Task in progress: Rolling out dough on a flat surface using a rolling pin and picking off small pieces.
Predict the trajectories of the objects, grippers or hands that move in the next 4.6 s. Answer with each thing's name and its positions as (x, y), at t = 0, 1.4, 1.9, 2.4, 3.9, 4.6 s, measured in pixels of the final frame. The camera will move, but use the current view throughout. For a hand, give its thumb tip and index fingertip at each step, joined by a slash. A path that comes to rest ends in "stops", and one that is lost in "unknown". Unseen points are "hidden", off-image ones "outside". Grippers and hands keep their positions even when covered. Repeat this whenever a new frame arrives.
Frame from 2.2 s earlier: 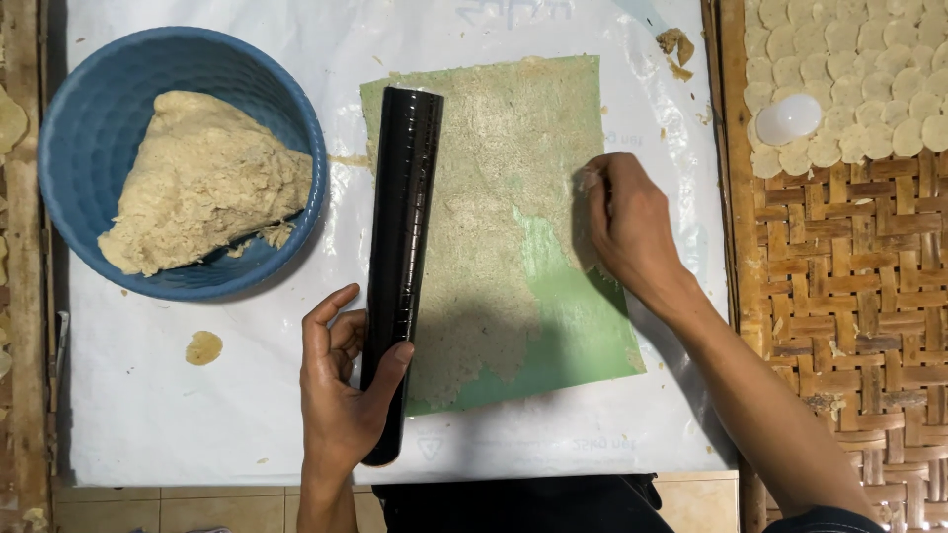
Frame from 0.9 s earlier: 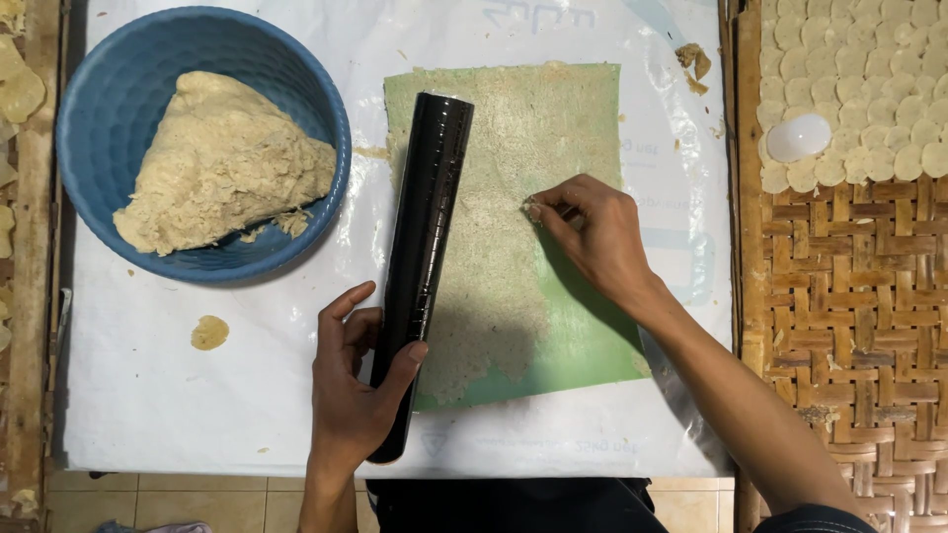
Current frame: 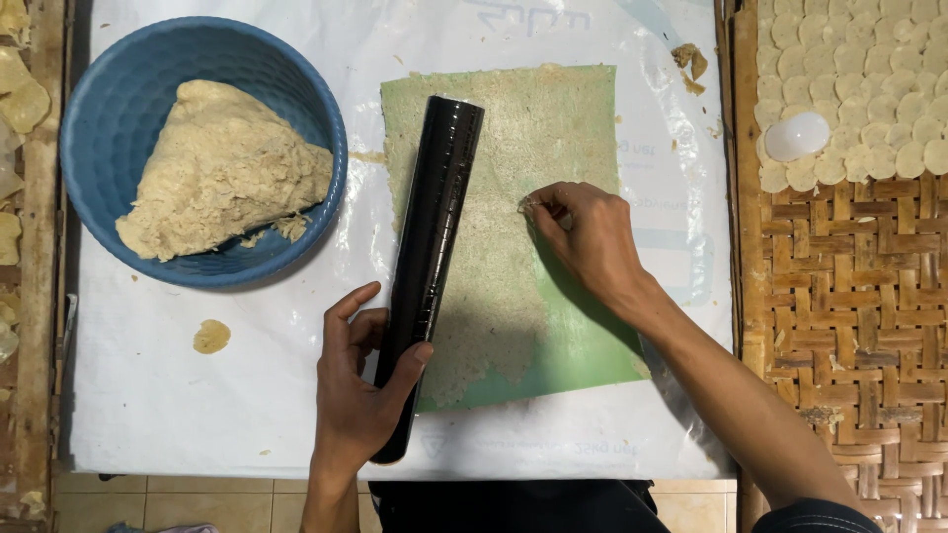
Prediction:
black rolling pin: (422, 274) (423, 277) (423, 281) (431, 280) (461, 234) (485, 193)
left hand: (428, 356)/(379, 288) (427, 357)/(379, 289) (431, 357)/(379, 290) (438, 356)/(386, 285) (454, 277)/(423, 224) (488, 213)/(460, 139)
right hand: (536, 212)/(536, 204) (537, 221)/(536, 206) (534, 216)/(535, 208) (542, 212)/(541, 203) (543, 226)/(538, 212) (530, 144)/(547, 72)

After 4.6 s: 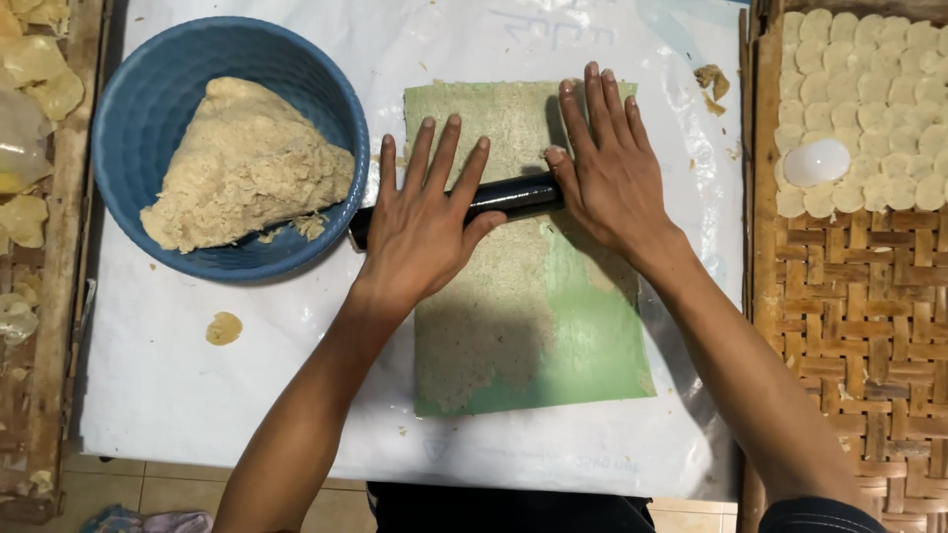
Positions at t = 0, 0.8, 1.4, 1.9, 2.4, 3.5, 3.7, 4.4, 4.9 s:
black rolling pin: (501, 200) (515, 197) (525, 201) (523, 198) (505, 202) (532, 210) (535, 222) (522, 202) (522, 211)
small piece of dough: hidden hidden (308, 141) (305, 70) (608, 130) (561, 241) (560, 240) stops
left hand: (503, 219)/(480, 146) (505, 218)/(483, 180) (512, 220)/(491, 214) (521, 220)/(495, 160) (506, 221)/(485, 180) (519, 236)/(499, 191) (524, 241)/(520, 197) (523, 196)/(500, 142) (521, 208)/(488, 142)
right hand: (548, 154)/(568, 87) (361, 175)/(340, 115) (319, 162)/(317, 139) (311, 96)/(298, 48) (600, 154)/(605, 121) (594, 267)/(573, 253) (617, 216)/(609, 198) (564, 127)/(581, 68) (560, 150)/(582, 87)

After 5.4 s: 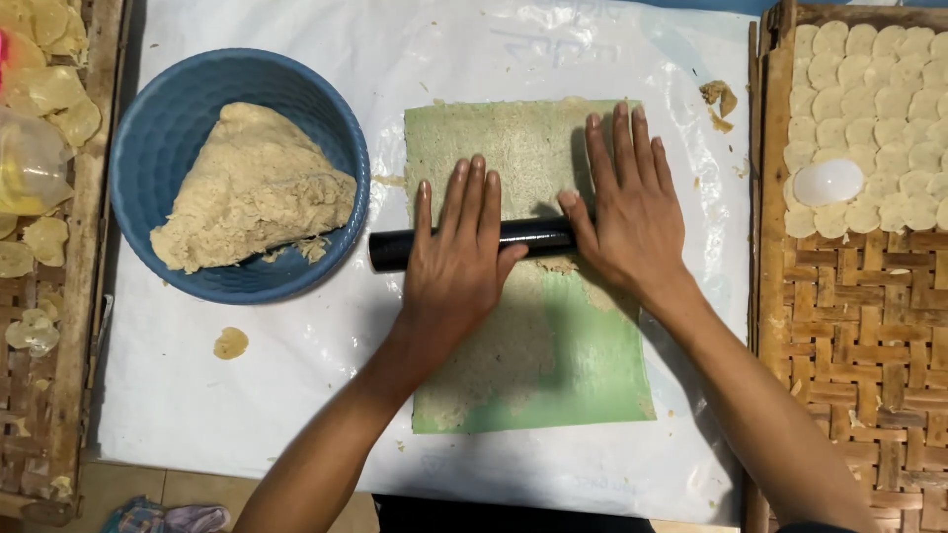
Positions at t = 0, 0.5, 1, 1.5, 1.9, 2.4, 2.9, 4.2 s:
black rolling pin: (524, 237) (559, 219) (553, 198) (558, 244) (563, 270) (571, 287) (569, 257) (599, 361)
left hand: (524, 244)/(491, 175) (536, 240)/(528, 187) (543, 165)/(510, 108) (550, 270)/(515, 201) (528, 322)/(534, 268) (521, 301)/(519, 260) (522, 217)/(486, 161) (530, 402)/(538, 350)
right hand: (562, 189)/(598, 117) (590, 153)/(629, 83) (569, 109)/(609, 44) (575, 224)/(604, 156) (582, 298)/(611, 223) (643, 313)/(640, 231) (572, 197)/(597, 135) (670, 406)/(660, 345)

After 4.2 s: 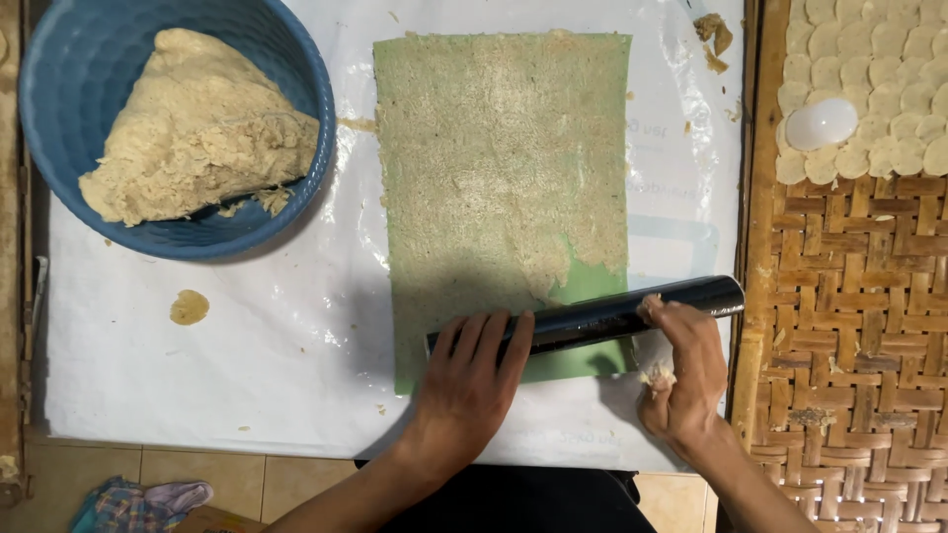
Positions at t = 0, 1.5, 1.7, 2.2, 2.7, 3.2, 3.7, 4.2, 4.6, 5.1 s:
black rolling pin: (587, 321) (562, 230) (566, 234) (579, 305) (587, 323) (584, 273) (578, 232) (589, 311) (590, 316) (584, 282)
left hand: (514, 363)/(524, 312) (510, 212)/(474, 145) (503, 211)/(467, 145) (530, 386)/(511, 322) (522, 364)/(533, 320) (536, 287)/(511, 220) (529, 207)/(487, 134) (534, 382)/(517, 323) (513, 344)/(526, 296) (510, 300)/(516, 258)
right hand: (657, 367)/(649, 304) (550, 170)/(564, 101) (550, 181)/(571, 107) (587, 363)/(609, 289) (607, 380)/(655, 315) (573, 260)/(579, 190) (566, 184)/(589, 105) (576, 385)/(619, 305) (595, 384)/(588, 362) (584, 392)/(572, 340)

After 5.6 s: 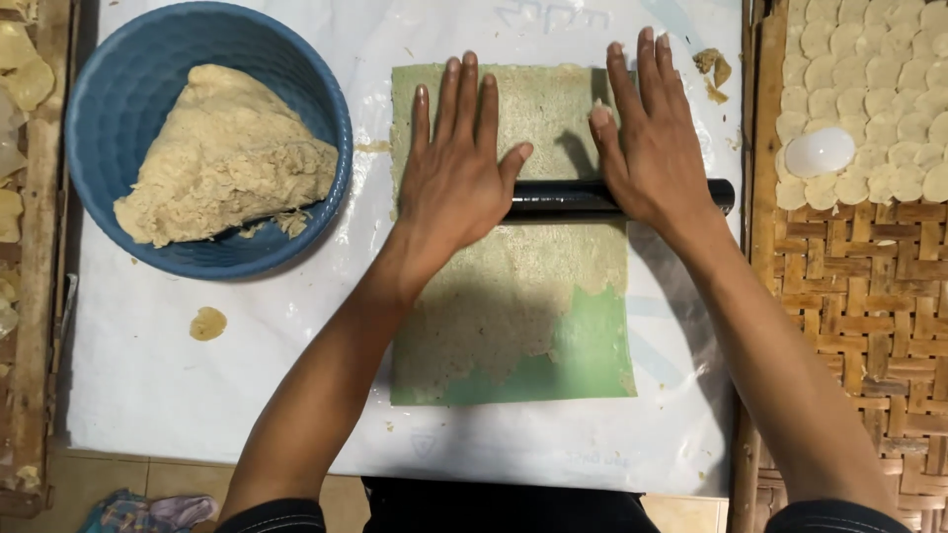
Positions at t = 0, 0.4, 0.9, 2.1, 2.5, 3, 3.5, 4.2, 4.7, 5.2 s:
black rolling pin: (573, 200) (579, 271) (573, 338) (586, 269) (580, 267) (589, 271) (585, 278) stops
green sheet coated with thin dough: (511, 235) (511, 235) (511, 235) (511, 235) (511, 235) (511, 235) (511, 235) (511, 235) (521, 259) (491, 223)
small piece of dough: hidden hidden hidden hidden (298, 152) (468, 187) (605, 321) (587, 312) (551, 292) (551, 292)
left hand: (524, 146)/(485, 83) (532, 308)/(503, 241) (529, 371)/(523, 325) (522, 250)/(513, 190) (520, 238)/(507, 212) (524, 254)/(504, 229) (530, 250)/(508, 211) (530, 255)/(512, 217) (529, 311)/(547, 257) (527, 297)/(544, 254)
right hand: (595, 116)/(617, 50) (592, 289)/(606, 218) (625, 390)/(625, 327) (314, 165)/(310, 143) (303, 179)/(316, 154) (470, 208)/(469, 147) (616, 331)/(609, 317) (601, 334)/(594, 313) (574, 426)/(584, 387) (594, 317)/(607, 274)

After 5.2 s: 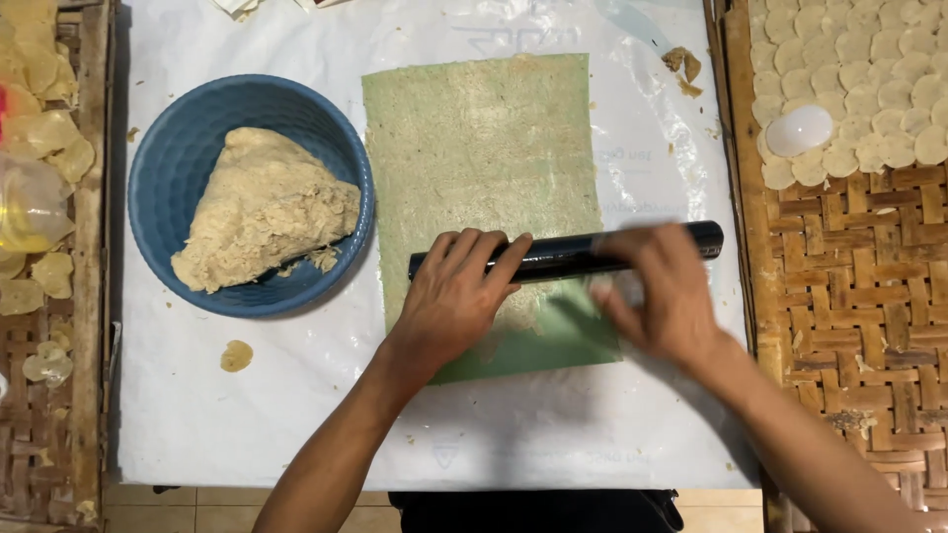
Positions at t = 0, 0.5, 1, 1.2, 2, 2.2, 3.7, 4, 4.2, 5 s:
black rolling pin: (566, 256) (553, 234) (552, 236) (551, 212) (559, 231) (554, 212) (572, 299) (580, 329) (587, 353) (584, 347)
left hand: (520, 277)/(529, 234) (526, 231)/(502, 174) (524, 234)/(490, 170) (520, 178)/(487, 118) (517, 258)/(508, 209) (530, 219)/(488, 155) (533, 314)/(496, 252) (540, 384)/(514, 323) (521, 416)/(521, 370) (521, 377)/(519, 334)
right hand: (584, 289)/(593, 248) (574, 161)/(594, 113) (578, 174)/(599, 124) (586, 107)/(605, 69) (587, 177)/(598, 119) (566, 143)/(591, 87) (600, 290)/(621, 224) (616, 368)/(633, 296) (640, 413)/(656, 345) (612, 360)/(607, 306)

